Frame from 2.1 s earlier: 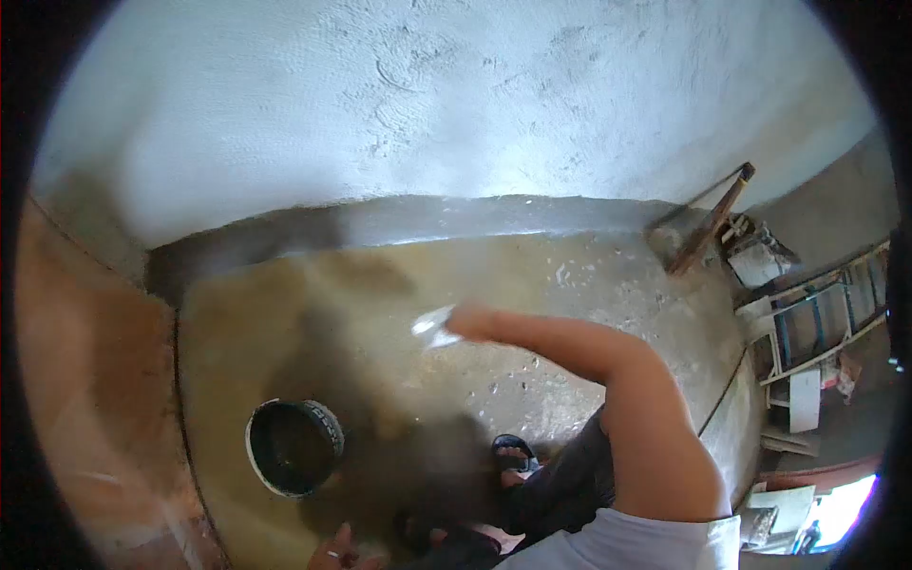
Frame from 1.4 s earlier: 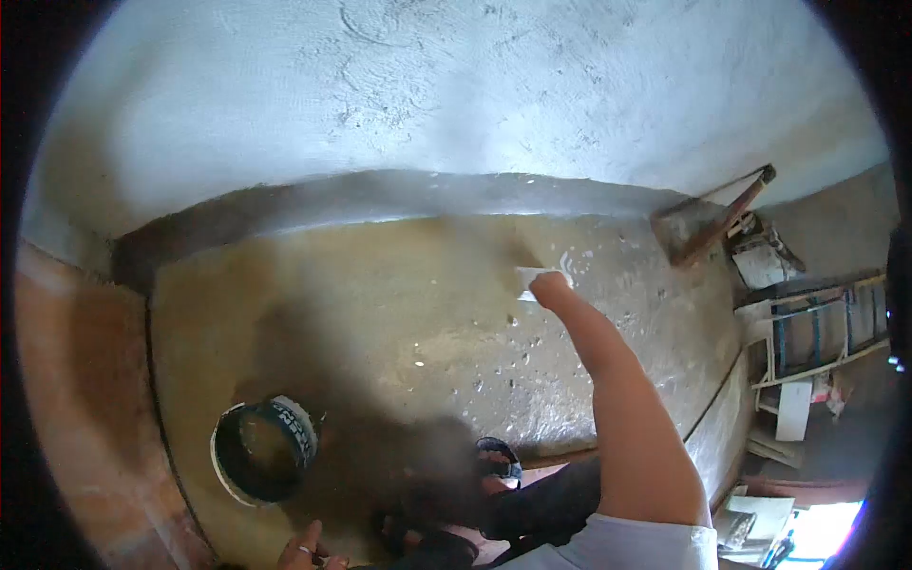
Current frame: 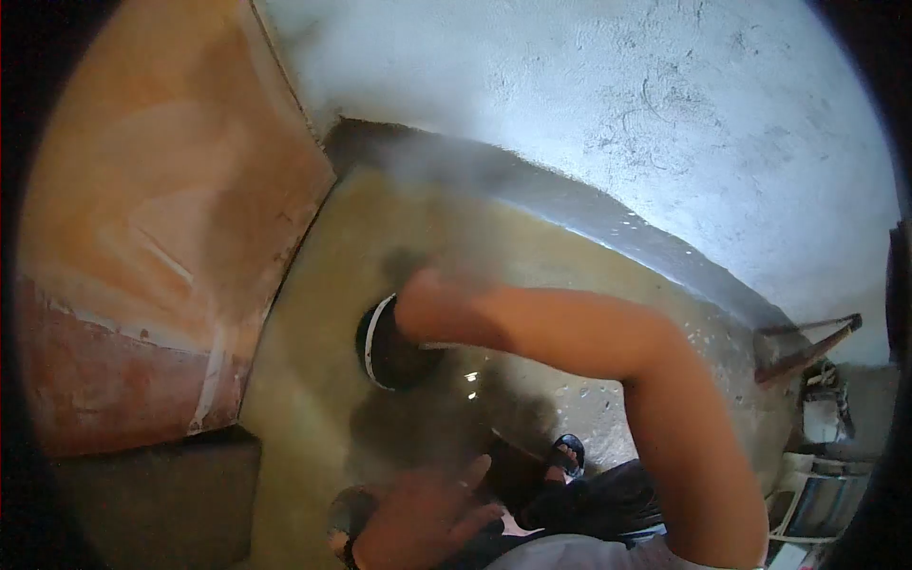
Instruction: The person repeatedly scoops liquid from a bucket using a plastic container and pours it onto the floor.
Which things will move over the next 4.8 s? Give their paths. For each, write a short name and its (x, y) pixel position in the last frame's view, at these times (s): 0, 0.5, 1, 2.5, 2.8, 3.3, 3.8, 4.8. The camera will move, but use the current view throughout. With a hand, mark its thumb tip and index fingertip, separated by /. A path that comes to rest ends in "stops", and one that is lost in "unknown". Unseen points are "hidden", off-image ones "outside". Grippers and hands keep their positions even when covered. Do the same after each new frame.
clear plastic container: (428, 335) (457, 320) (469, 321) (640, 327) (587, 282) (510, 245) (429, 330) (551, 288)
left hand: (497, 512)/(482, 462) (405, 392)/(386, 368) (469, 343)/(460, 329) (329, 393)/(320, 379) (329, 407)/(316, 397) (426, 371)/(416, 341) (325, 279)/(323, 287) (301, 300)/(298, 303)
right hand: (435, 327)/(431, 328) (429, 357)/(425, 350) (486, 345)/(487, 342) (626, 325)/(627, 323) (555, 265)/(556, 260) (541, 254)/(546, 253) (436, 324)/(440, 323) (559, 291)/(559, 288)

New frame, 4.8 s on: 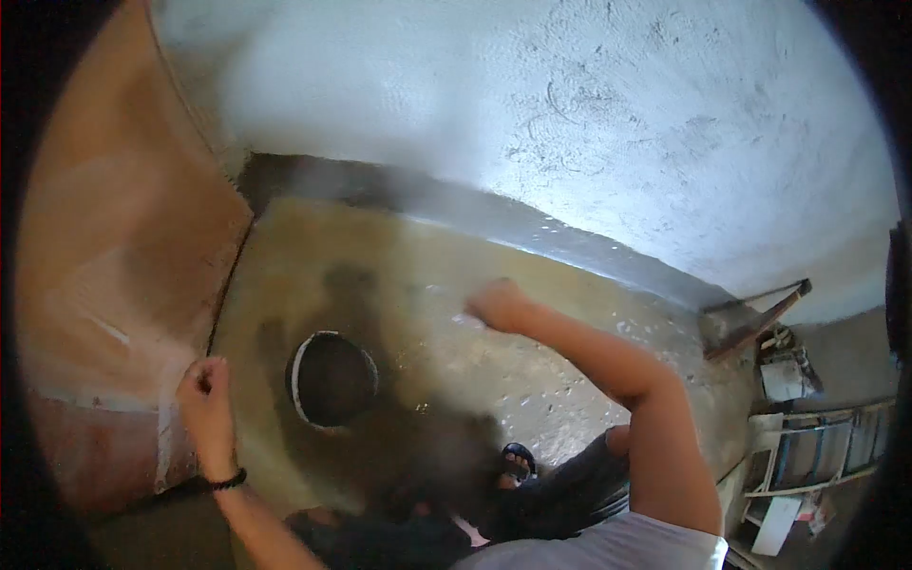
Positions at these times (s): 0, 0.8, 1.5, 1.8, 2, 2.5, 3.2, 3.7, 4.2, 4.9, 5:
clear plastic container: (467, 309) (538, 281) (391, 259) (379, 328) (370, 367) (355, 386) (597, 315) (507, 300) (401, 263) (363, 382) (354, 386)
left hand: (219, 362)/(218, 363) (198, 443)/(198, 453) (216, 425)/(216, 429) (231, 397)/(229, 400) (221, 392)/(219, 393) (220, 359)/(217, 365) (214, 408)/(213, 410) (206, 442)/(207, 443) (204, 428)/(204, 429) (225, 378)/(226, 383) (224, 372)/(228, 379)
right hand: (476, 311)/(475, 307) (525, 275)/(526, 273) (425, 264)/(420, 260) (400, 310)/(402, 308) (381, 352)/(384, 346) (339, 383)/(345, 372) (598, 312)/(598, 312) (497, 290)/(499, 289) (427, 269)/(429, 267) (340, 370)/(344, 363) (331, 385)/(333, 378)

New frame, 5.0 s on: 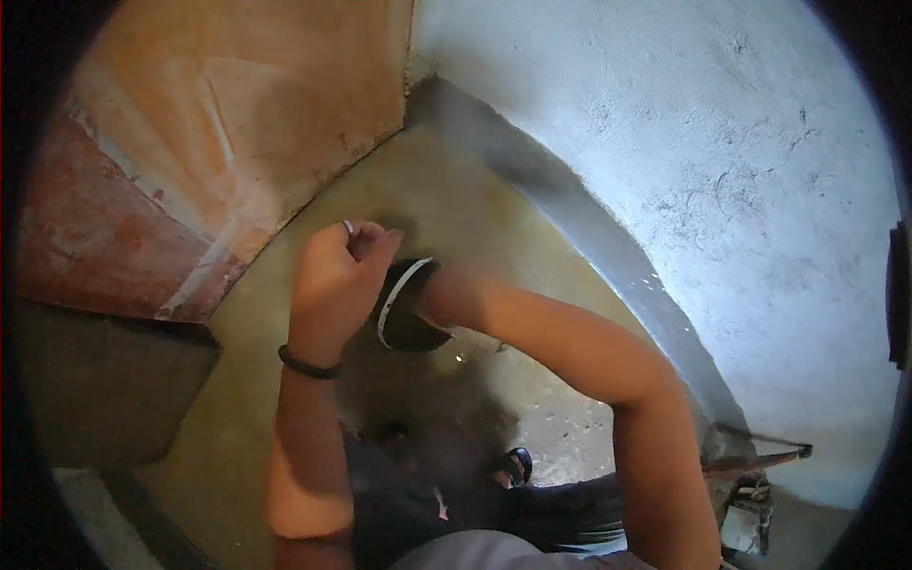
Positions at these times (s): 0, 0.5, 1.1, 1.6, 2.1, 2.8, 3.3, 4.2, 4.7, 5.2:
clear plastic container: (463, 322) (533, 300) (635, 344) (562, 248) (578, 245) (463, 332) (490, 309) (628, 369) (618, 376) (570, 302)
left hand: (393, 236)/(383, 246) (404, 249)/(390, 257) (305, 284)/(296, 291) (282, 304)/(272, 308) (339, 237)/(329, 243) (376, 219)/(362, 229) (493, 331)/(494, 313) (435, 349)/(427, 317) (396, 389)/(369, 366) (385, 393)/(369, 362)
right hand: (443, 310)/(444, 304) (548, 300)/(550, 302) (632, 344)/(631, 347) (569, 242)/(566, 241) (605, 251)/(605, 254) (438, 312)/(439, 307) (505, 336)/(509, 330) (618, 372)/(622, 370) (616, 373)/(621, 371) (565, 307)/(563, 304)

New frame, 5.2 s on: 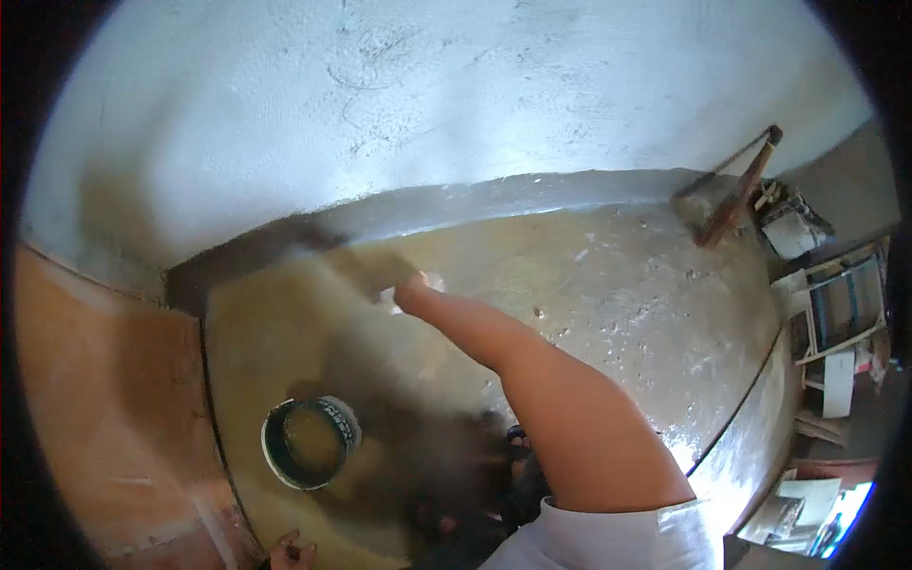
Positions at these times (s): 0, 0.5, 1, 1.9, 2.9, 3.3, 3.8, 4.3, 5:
clear plastic container: (409, 294) (305, 332) (325, 431) (301, 431) (456, 290) (338, 333) (301, 417) (306, 451) (525, 255)
left hand: (309, 545)/(292, 530) (280, 547)/(258, 532) (187, 559)/(181, 553) (182, 519)/(188, 517) (214, 557)/(217, 553) (209, 552)/(213, 549) (198, 511)/(204, 509) (186, 497)/(196, 497) (216, 547)/(220, 544)
right hand: (409, 303)/(407, 301) (339, 334)/(340, 329) (321, 427)/(321, 414) (291, 433)/(305, 419) (449, 291)/(451, 287) (350, 323)/(357, 318) (297, 399)/(303, 388) (297, 459)/(297, 452) (527, 253)/(529, 252)

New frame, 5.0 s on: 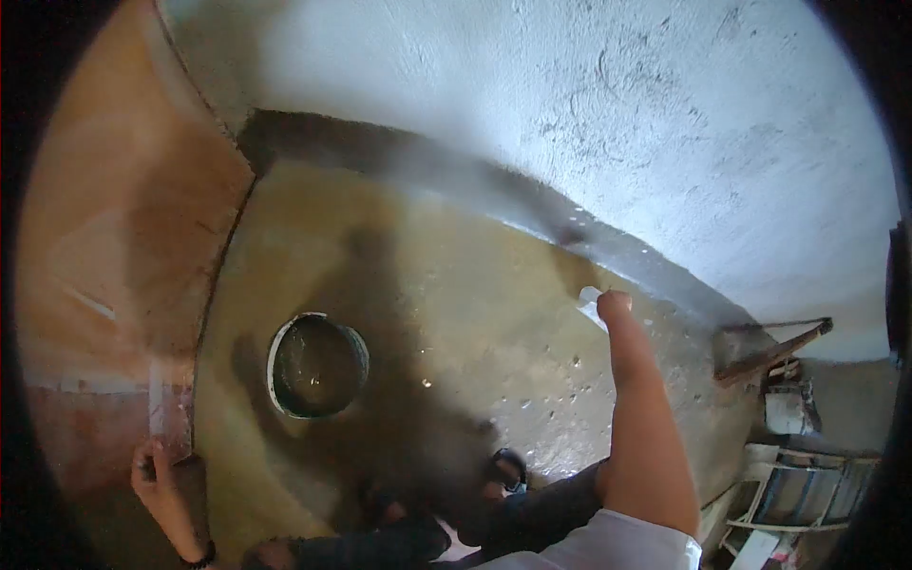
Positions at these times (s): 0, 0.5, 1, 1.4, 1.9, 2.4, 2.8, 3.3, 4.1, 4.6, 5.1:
clear plastic container: (598, 306) (528, 281) (423, 230) (399, 260) (357, 382) (386, 344) (588, 311) (559, 292) (425, 208) (388, 337) (365, 370)
left hand: (162, 446)/(168, 443) (146, 477)/(150, 472) (147, 483)/(150, 482) (167, 434)/(169, 427) (180, 400)/(186, 396) (185, 402)/(192, 400) (191, 434)/(191, 428) (174, 439)/(181, 441) (181, 442)/(184, 442) (172, 424)/(177, 418) (180, 416)/(184, 414)
right hand: (602, 306)/(602, 305) (525, 270)/(526, 270) (447, 235)/(447, 237) (426, 265)/(447, 260) (346, 374)/(352, 371) (375, 337)/(375, 333) (597, 310)/(598, 310) (558, 283)/(558, 284) (458, 217)/(462, 214) (364, 336)/(367, 322) (336, 361)/(339, 355)

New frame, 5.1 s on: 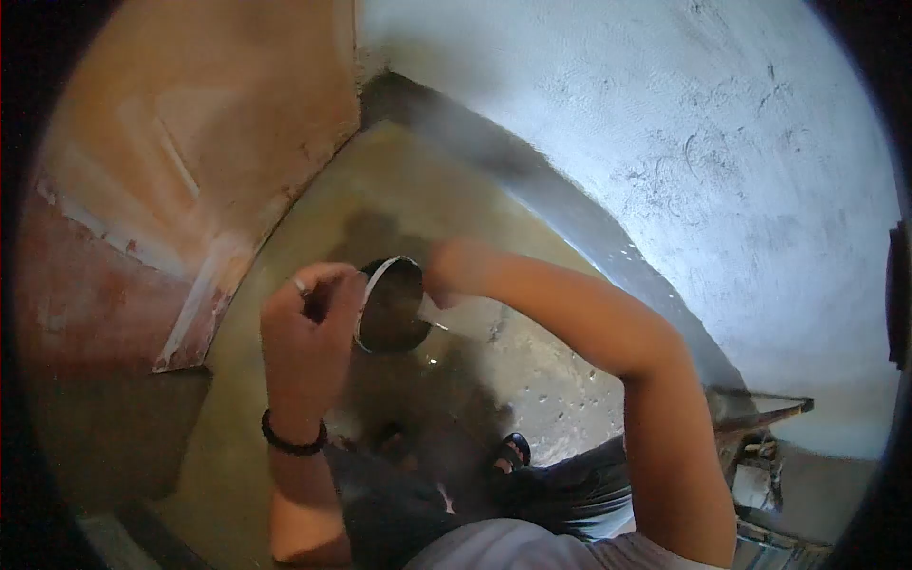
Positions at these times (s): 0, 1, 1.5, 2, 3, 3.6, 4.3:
clear plastic container: (462, 313) (590, 305) (536, 226) (517, 268) (506, 291) (510, 337) (510, 337)
left hand: (356, 280)/(353, 282) (276, 333)/(266, 337) (265, 347)/(261, 346) (316, 281)/(312, 279) (349, 267)/(350, 271) (374, 265)/(371, 263) (307, 304)/(301, 302)
right hand: (452, 295)/(454, 292) (590, 299)/(590, 299) (554, 237)/(552, 237) (528, 261)/(530, 255) (531, 306)/(525, 300) (531, 369)/(538, 364) (378, 267)/(365, 281)

